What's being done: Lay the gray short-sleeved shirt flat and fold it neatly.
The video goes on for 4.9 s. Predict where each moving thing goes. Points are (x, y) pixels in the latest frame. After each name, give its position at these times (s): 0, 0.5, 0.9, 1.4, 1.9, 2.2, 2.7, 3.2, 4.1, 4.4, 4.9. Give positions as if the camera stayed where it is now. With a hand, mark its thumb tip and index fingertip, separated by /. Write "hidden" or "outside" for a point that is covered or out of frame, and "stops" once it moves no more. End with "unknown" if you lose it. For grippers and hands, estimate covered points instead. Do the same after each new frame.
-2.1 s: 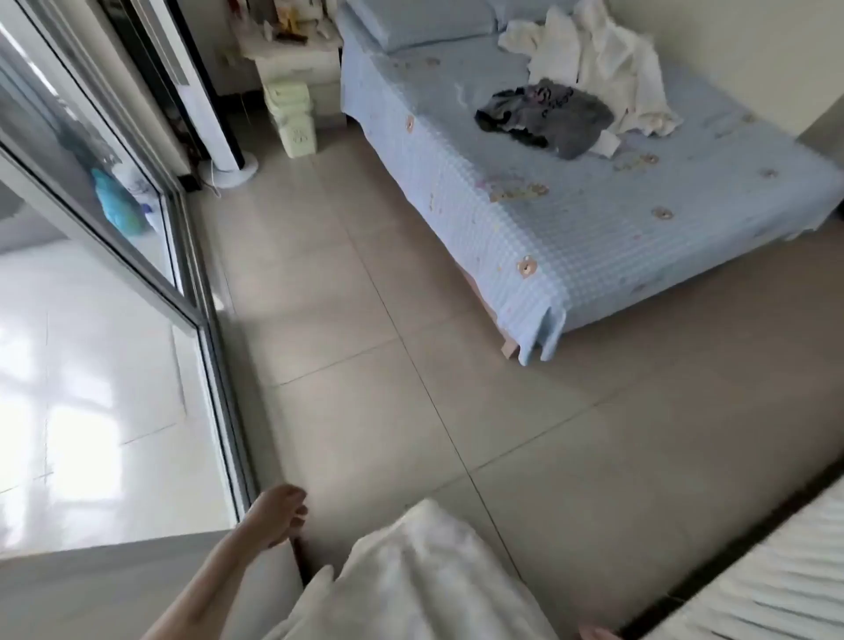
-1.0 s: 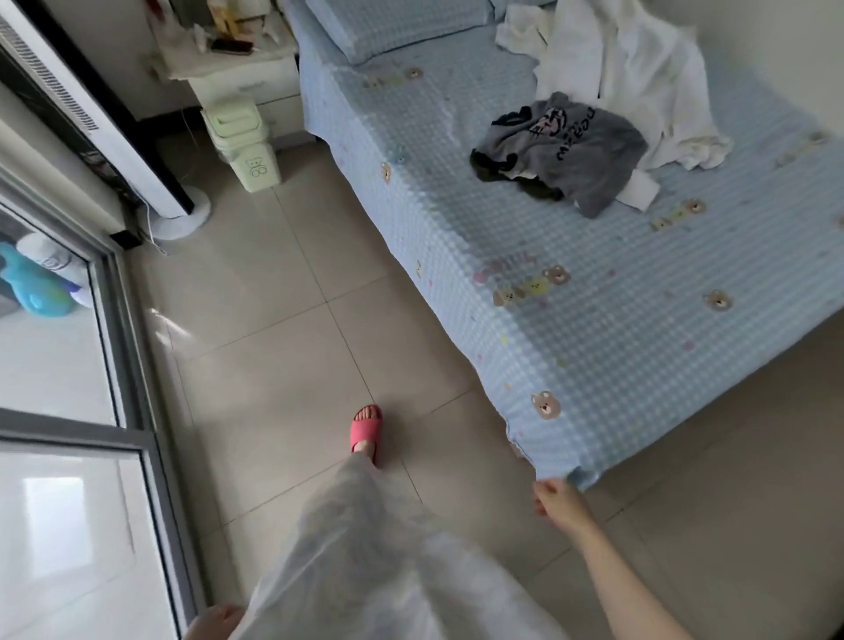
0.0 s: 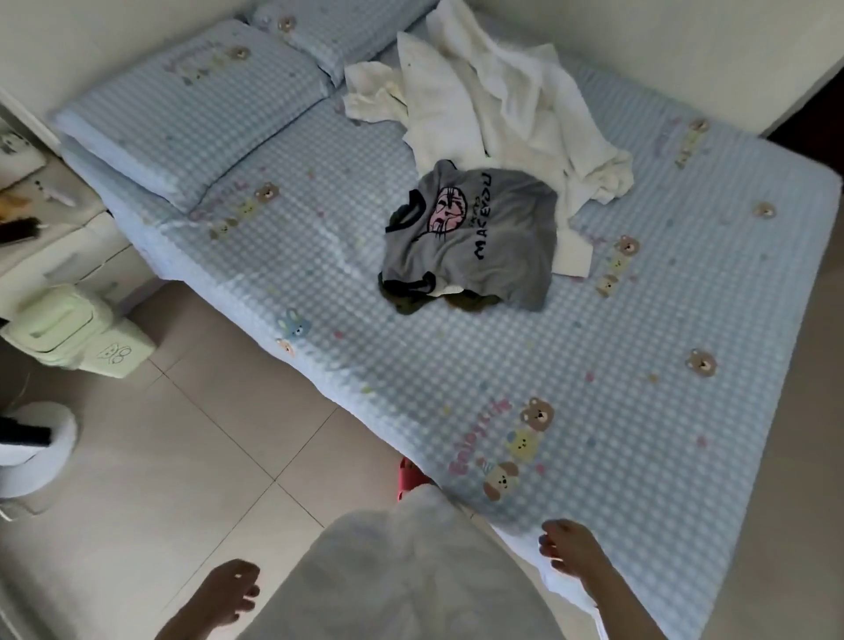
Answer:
gray short-sleeved shirt with pink cat print: (472, 235) (472, 235) (472, 235) (474, 230) (468, 230) (469, 220) (517, 222) (554, 354) (543, 528) (584, 452) (604, 375)

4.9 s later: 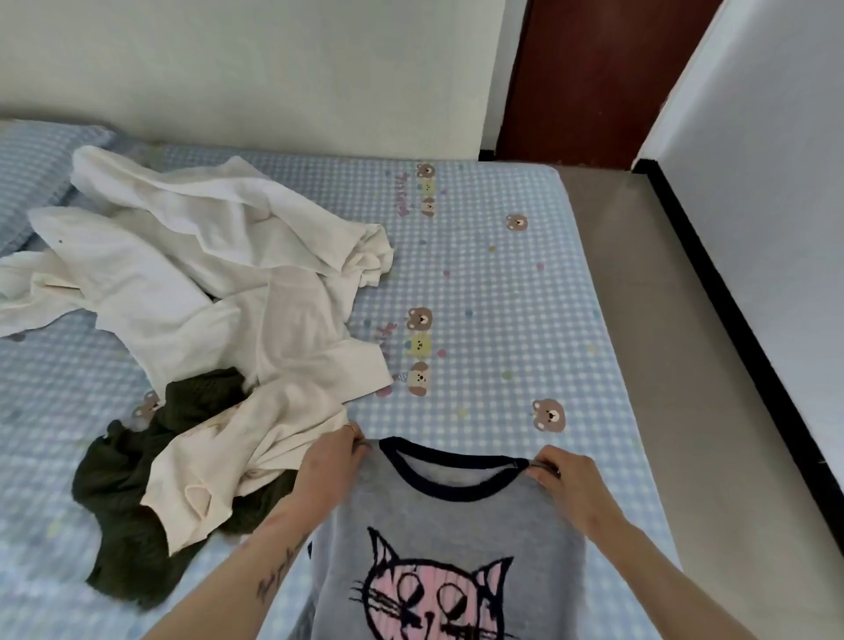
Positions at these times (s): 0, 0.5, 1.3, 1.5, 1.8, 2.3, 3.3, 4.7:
gray short-sleeved shirt with pink cat print: (442, 567) (436, 518) (466, 529) (471, 529) (471, 538) (470, 543) (448, 550) (340, 493)
beige sleeveless top with gold star: (237, 451) (237, 451) (237, 451) (237, 451) (237, 451) (237, 451) (237, 451) (206, 428)
left hand: (361, 438)/(357, 447) (382, 418)/(378, 422) (531, 444)/(531, 444) (543, 446)/(543, 447) (544, 447)/(543, 447) (578, 492)/(576, 487) (378, 516)/(376, 494) (301, 506)/(294, 503)
right hand: (531, 470)/(540, 485) (498, 431)/(508, 439) (566, 491)/(571, 488) (570, 512)/(572, 502) (600, 509)/(603, 506) (553, 548)/(562, 558) (504, 500)/(504, 490) (232, 375)/(232, 363)

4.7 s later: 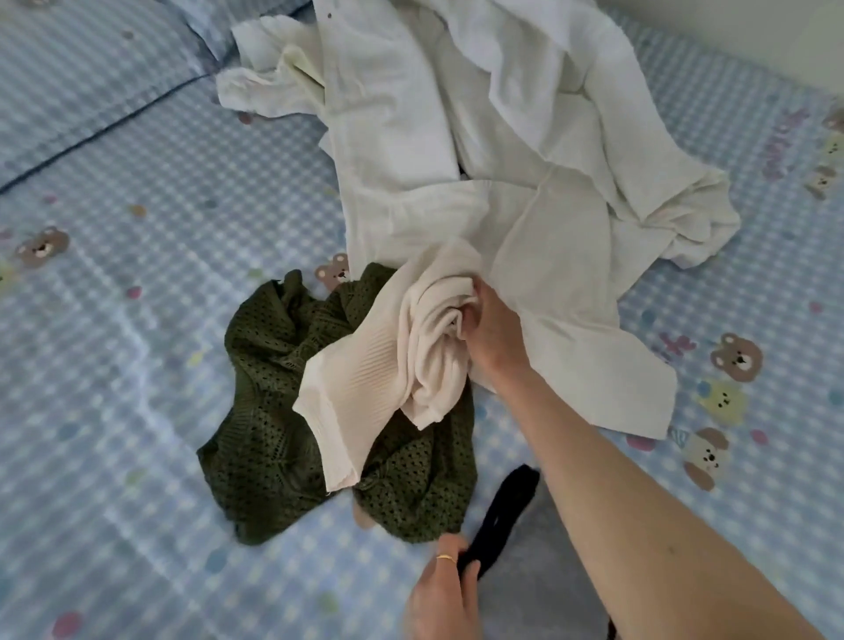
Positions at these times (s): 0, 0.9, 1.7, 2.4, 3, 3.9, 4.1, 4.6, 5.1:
gray short-sleeved shirt with pink cat print: (541, 581) (587, 634) outside outside outside outside outside outside outside
beige sleeveless top with gold star: (396, 350) (416, 346) stops
left hand: (471, 548)/(466, 538) (453, 514)/(438, 503) outside outside outside outside outside outside/(460, 583) (592, 501)/(598, 483)
right hand: (462, 299)/(465, 279) (501, 444)/(506, 432) outside outside outside outside outside outside outside

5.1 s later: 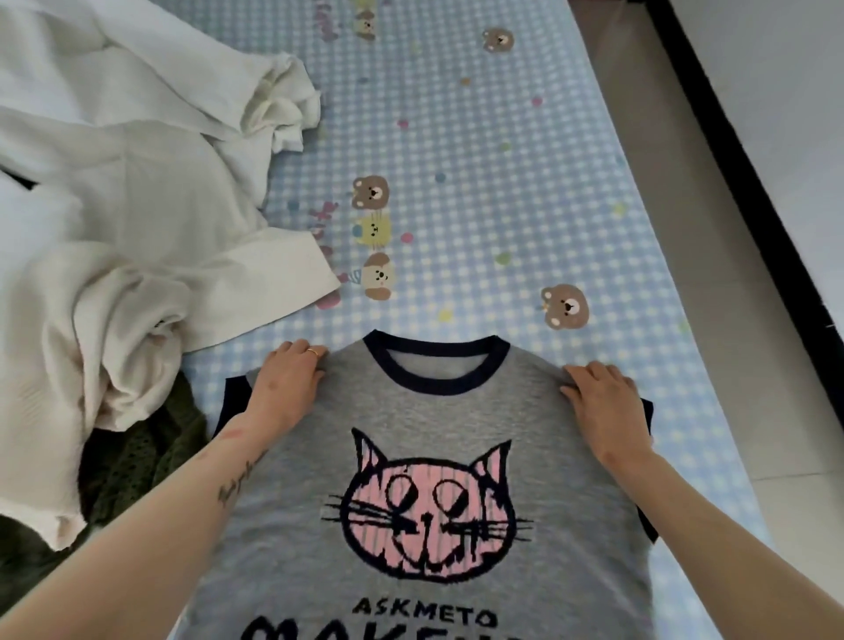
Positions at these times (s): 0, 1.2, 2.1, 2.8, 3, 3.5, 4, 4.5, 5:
gray short-sleeved shirt with pink cat print: (429, 548) (437, 481) (414, 626) (415, 610) outside outside (417, 638) (417, 638) (352, 623)
left hand: (319, 368)/(322, 352) (270, 378)/(272, 376) outside outside (596, 543)/(586, 489) (649, 508)/(649, 495) outside outside outside
right hand: (568, 389)/(572, 383) (590, 388)/(588, 390) outside outside outside outside outside/(611, 602) (244, 545)/(254, 488) (202, 480)/(208, 478)

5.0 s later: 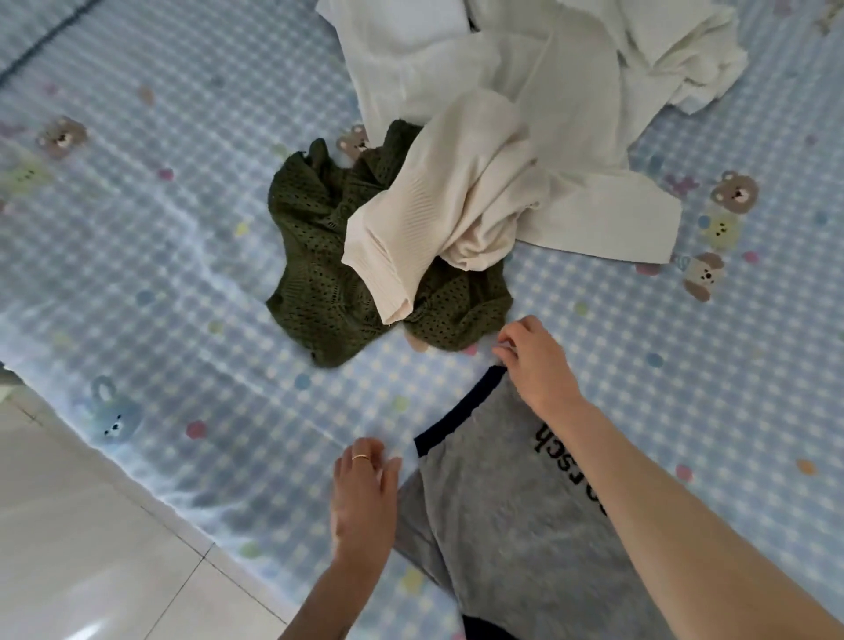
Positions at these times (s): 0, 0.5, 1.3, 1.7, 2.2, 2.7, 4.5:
gray short-sleeved shirt with pink cat print: (547, 528) (566, 537) outside outside outside outside outside
left hand: (392, 456)/(385, 450) (434, 474)/(425, 480) outside outside outside/(572, 597) outside outside
right hand: (498, 344)/(498, 345) (524, 389)/(497, 354) outside outside (690, 525)/(695, 514) outside outside/(741, 633)

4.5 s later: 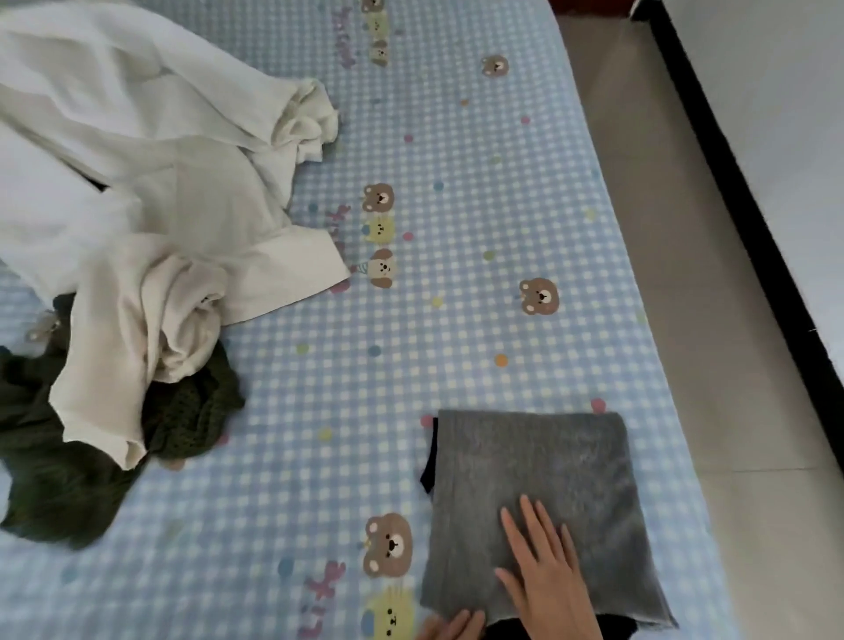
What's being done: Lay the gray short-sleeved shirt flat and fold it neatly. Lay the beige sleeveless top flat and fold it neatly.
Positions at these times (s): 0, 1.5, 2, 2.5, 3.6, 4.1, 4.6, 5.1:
beige sleeveless top with gold star: (139, 337) (99, 394) (211, 484) (249, 512) (289, 495) (296, 494) (294, 487) (279, 490)
dark green crocheted top: (72, 455) (72, 455) (72, 455) (72, 455) (94, 407) (15, 414) outside outside
left hand: (491, 586)/(517, 543) (34, 468)/(41, 430) unknown
right hand: (505, 535)/(503, 513) (33, 567)/outside (145, 447)/(217, 400) (349, 466)/(344, 468) (318, 388)/(331, 387) (306, 400)/(328, 392) (320, 388)/(328, 389) (309, 399)/(337, 398)

